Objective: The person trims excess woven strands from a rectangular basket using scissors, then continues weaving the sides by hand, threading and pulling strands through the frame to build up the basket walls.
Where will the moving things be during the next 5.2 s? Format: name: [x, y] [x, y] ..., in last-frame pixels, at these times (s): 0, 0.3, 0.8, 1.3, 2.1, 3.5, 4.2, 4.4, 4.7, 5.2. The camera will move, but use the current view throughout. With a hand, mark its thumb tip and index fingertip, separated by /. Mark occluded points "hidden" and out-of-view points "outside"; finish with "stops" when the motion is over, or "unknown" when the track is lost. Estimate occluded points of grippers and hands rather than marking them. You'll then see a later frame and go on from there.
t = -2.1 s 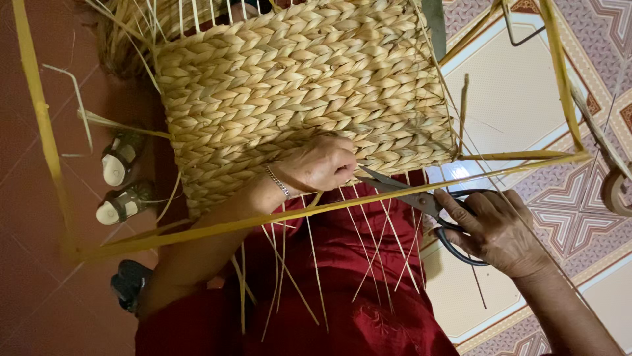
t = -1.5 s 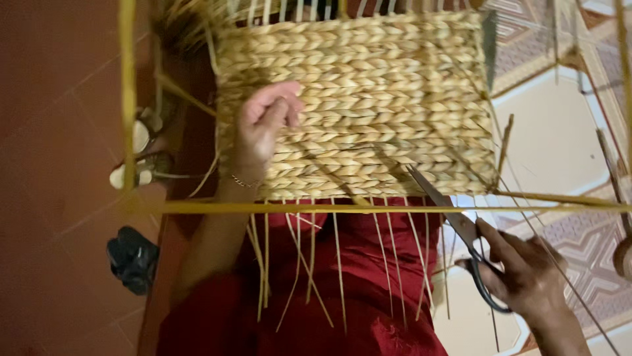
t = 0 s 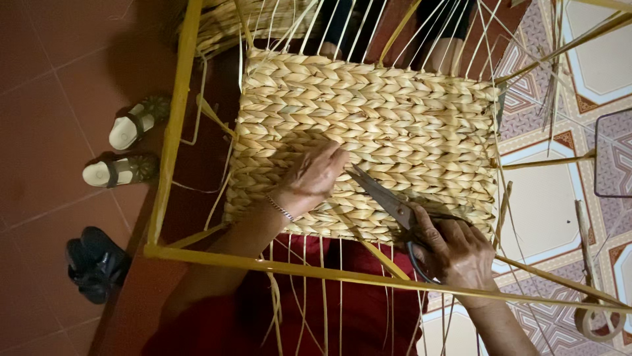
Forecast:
large black-handled scissors: [405, 215] [399, 214] [394, 211] [389, 211] [438, 202] [409, 226] [406, 220] [407, 220] [411, 220] [415, 219]
left hand: [327, 167]/[338, 153] [336, 156]/[336, 158] [338, 155]/[338, 155] [338, 154]/[338, 152] [369, 124]/[378, 123] [448, 102]/[443, 106] [427, 133]/[473, 146] [438, 127]/[459, 125] [414, 113]/[419, 114] [412, 107]/[423, 117]
right hand: [410, 237]/[416, 206] [414, 240]/[412, 206] [411, 242]/[407, 202] [410, 250]/[410, 214] [430, 225]/[441, 198] [425, 236]/[393, 255] [418, 233]/[391, 242] [420, 233]/[392, 237] [426, 235]/[394, 238] [445, 242]/[388, 256]

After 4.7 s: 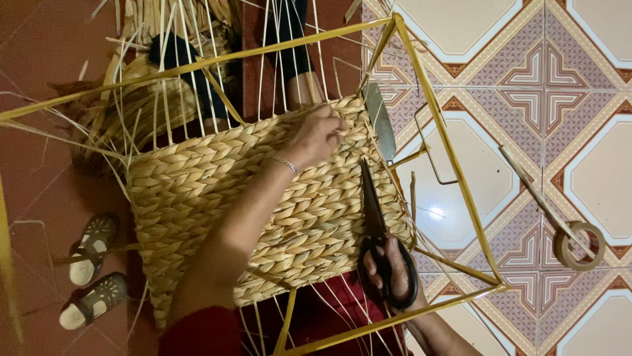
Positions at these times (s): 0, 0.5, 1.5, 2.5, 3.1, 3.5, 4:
large black-handled scissors: [376, 227] [377, 228] [367, 212] [364, 209] [365, 214] [394, 258] [532, 247]
left hand: [336, 136]/[340, 135] [333, 130]/[346, 134] [338, 144]/[337, 150] [332, 156]/[337, 160] [321, 135]/[315, 143] [259, 179]/[270, 180] [138, 306]/[146, 302]
right hand: [393, 235]/[371, 250] [408, 236]/[371, 271] [393, 213]/[353, 220] [380, 201]/[363, 237] [387, 210]/[360, 245] [413, 294]/[408, 253] [462, 230]/[475, 200]

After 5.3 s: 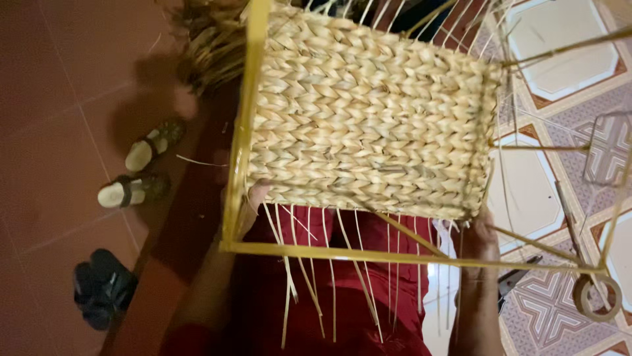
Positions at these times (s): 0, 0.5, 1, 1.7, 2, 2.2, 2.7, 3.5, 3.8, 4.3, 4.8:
woven rectangular basket with yellow wire frame: [373, 121] [416, 29] outside [480, 72] [459, 117] [472, 143] [483, 227] [473, 221] stops
large black-handled scissors: [506, 284] [506, 284] [506, 284] [506, 284] [506, 284] [506, 284] [506, 284] [480, 328] outside [575, 330] [608, 283]
left hand: [267, 183]/[245, 157] [267, 125]/[261, 97] [294, 67]/[288, 33] [323, 110]/[320, 82] [331, 127]/[325, 112] [336, 139]/[335, 125] [353, 176]/[359, 170] [339, 195]/[335, 190] [416, 207]/[418, 207] [427, 237]/[427, 232] [447, 229]/[444, 224]
right hand: [477, 211]/[473, 194] [543, 165]/[538, 141] [607, 166]/[611, 141] [558, 220]/[557, 195] [528, 229]/[530, 222] [532, 260]/[540, 248] [536, 345]/[531, 334] [422, 351]/[438, 353] outside outside/[435, 340] [436, 329]/[474, 313]

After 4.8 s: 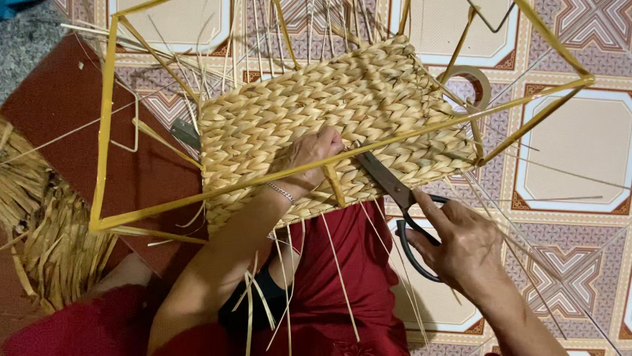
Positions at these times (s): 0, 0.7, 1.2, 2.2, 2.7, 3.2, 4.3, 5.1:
large black-handled scissors: [404, 196] [396, 195] [416, 193] [368, 207] [358, 231] [345, 245] [317, 253] [462, 233]
left hand: [339, 144]/[333, 142] [342, 139]/[338, 138] [336, 152]/[335, 156] [340, 139]/[336, 145] [290, 135]/[295, 134] [307, 169]/[308, 171] [291, 152]/[290, 163] [166, 217]/[175, 208]
right hand: [407, 232]/[417, 190] [407, 233]/[407, 188] [410, 236]/[426, 189] [399, 225]/[392, 186] [411, 234]/[410, 189] [405, 233]/[400, 190] [388, 214]/[375, 188] [477, 222]/[501, 196]

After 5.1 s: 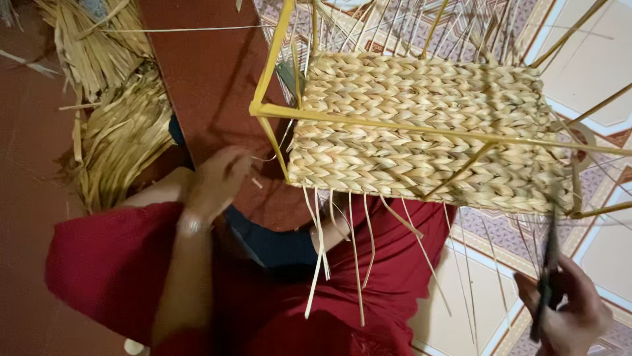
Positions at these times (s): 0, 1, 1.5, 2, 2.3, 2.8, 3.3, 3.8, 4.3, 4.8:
woven rectangular basket with yellow wire frame: [427, 132] [463, 96] [619, 106] outside [626, 157] [562, 177] [516, 199] [512, 206] [515, 214] [519, 208]
large black-handled scissors: [549, 265] outside outside outside outside outside outside outside outside outside
left hand: [247, 156]/[252, 153] [312, 98]/[317, 80] [355, 82]/[367, 51] [432, 88]/[441, 56] [442, 121]/[452, 80] [432, 142]/[434, 121] [416, 163]/[411, 156] [470, 162]/[473, 160] [463, 156]/[476, 159] [424, 146]/[417, 125]
right hand: [520, 282]/[553, 266] outside outside outside outside outside outside outside outside outside

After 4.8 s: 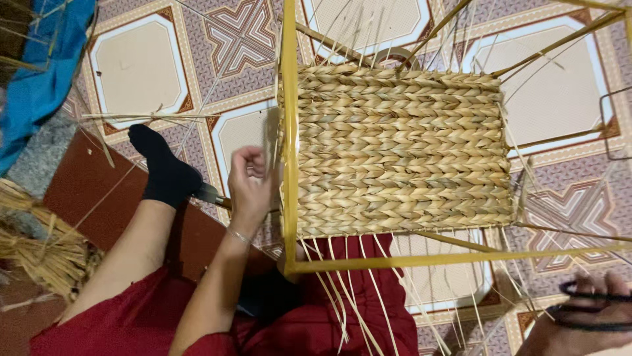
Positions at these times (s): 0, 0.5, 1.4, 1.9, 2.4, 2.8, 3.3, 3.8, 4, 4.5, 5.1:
woven rectangular basket with yellow wire frame: [397, 153] [381, 146] [403, 162] [405, 165] [410, 163] [412, 168] [412, 173] [410, 171] [409, 170] [404, 170] [406, 164]
large black-handled scissors: [610, 307] [448, 287] [373, 225] [360, 213] [355, 207] [384, 211] [387, 213] [380, 212] [380, 214] [385, 220] [423, 257]
left hand: [285, 167]/[268, 155] [306, 155]/[289, 141] [311, 179]/[285, 146] [311, 177]/[301, 159] [310, 178]/[307, 170] [295, 172]/[301, 157] [273, 142]/[271, 125] [326, 111]/[342, 73] [352, 128]/[360, 91] [313, 138]/[324, 122] [306, 195]/[317, 173]
right hand: [601, 291]/[607, 278] [434, 313]/[459, 280] [360, 270]/[387, 217] [361, 249]/[374, 207] [352, 240]/[370, 202] [367, 235]/[388, 203] [370, 236]/[391, 209] [370, 238]/[397, 211] [370, 236]/[393, 211] [379, 240]/[390, 215] [418, 289]/[435, 262]

